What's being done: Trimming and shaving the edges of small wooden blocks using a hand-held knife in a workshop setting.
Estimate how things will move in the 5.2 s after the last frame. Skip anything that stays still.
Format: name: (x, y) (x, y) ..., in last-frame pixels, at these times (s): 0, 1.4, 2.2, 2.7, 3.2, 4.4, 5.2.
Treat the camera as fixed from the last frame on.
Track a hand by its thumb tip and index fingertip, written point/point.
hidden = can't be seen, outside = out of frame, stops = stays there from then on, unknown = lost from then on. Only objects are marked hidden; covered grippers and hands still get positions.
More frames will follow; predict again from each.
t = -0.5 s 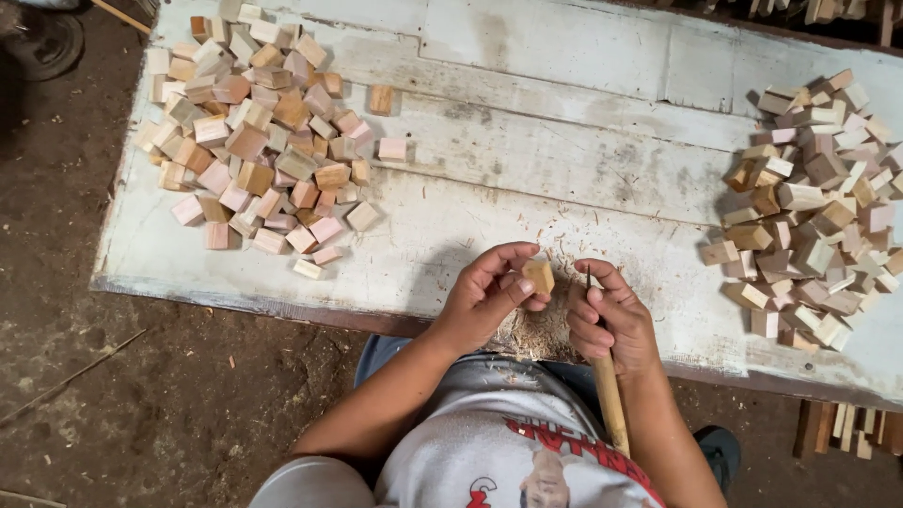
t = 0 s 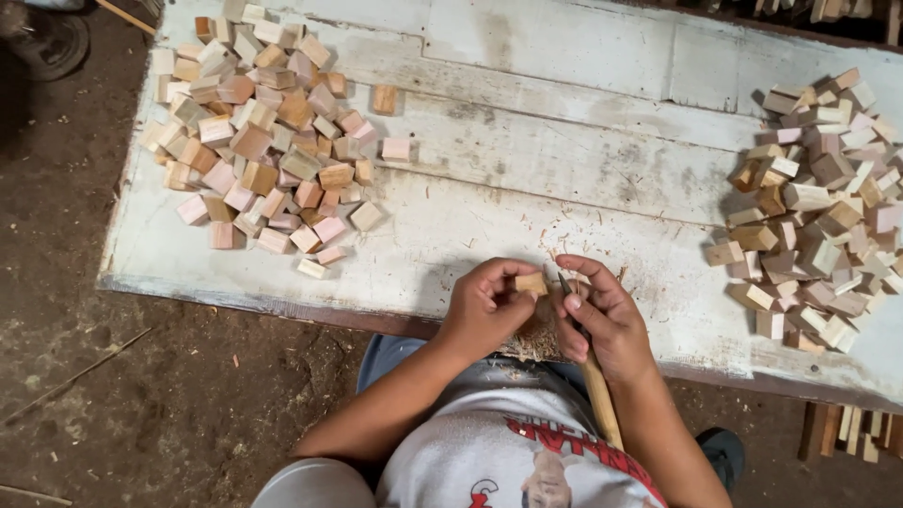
left hand: (535, 294)/(538, 266) (534, 302)/(520, 289) (540, 301)/(532, 276) (539, 298)/(530, 270) (540, 298)/(534, 268) (539, 297)/(538, 267) (522, 280)/(536, 264)
right hand: (568, 297)/(557, 259) (593, 280)/(579, 248) (559, 307)/(541, 281) (555, 311)/(540, 279) (557, 307)/(545, 273) (554, 311)/(542, 269) (558, 298)/(544, 271)

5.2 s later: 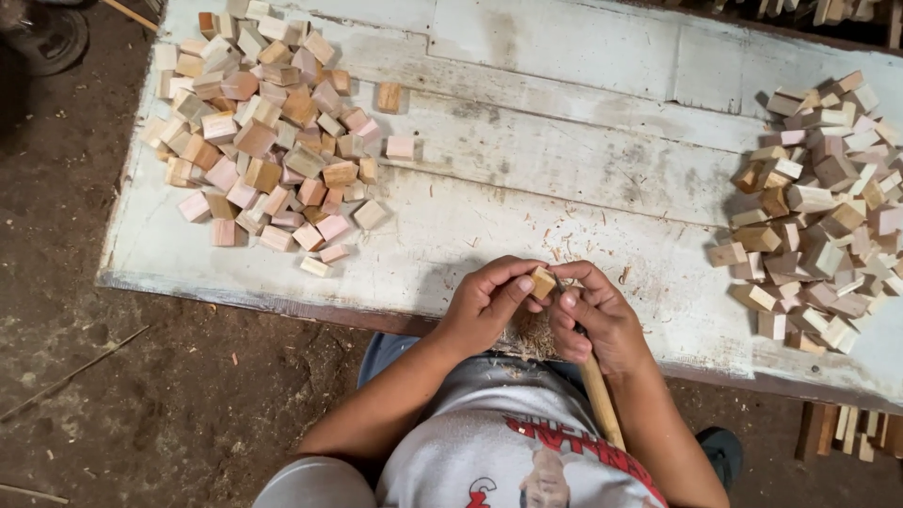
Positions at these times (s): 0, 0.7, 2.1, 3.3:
small tan wooden block: (542, 282) (532, 231) hidden hidden
knife with long wooden handle: (590, 371) (644, 283) (669, 246) (673, 252)
left hand: (529, 278)/(543, 263) (538, 255)/(525, 213) (441, 260)/(386, 223) (539, 290)/(532, 249)
right hand: (564, 297)/(550, 270) (621, 163)/(621, 151) (668, 131)/(677, 108) (555, 278)/(558, 254)

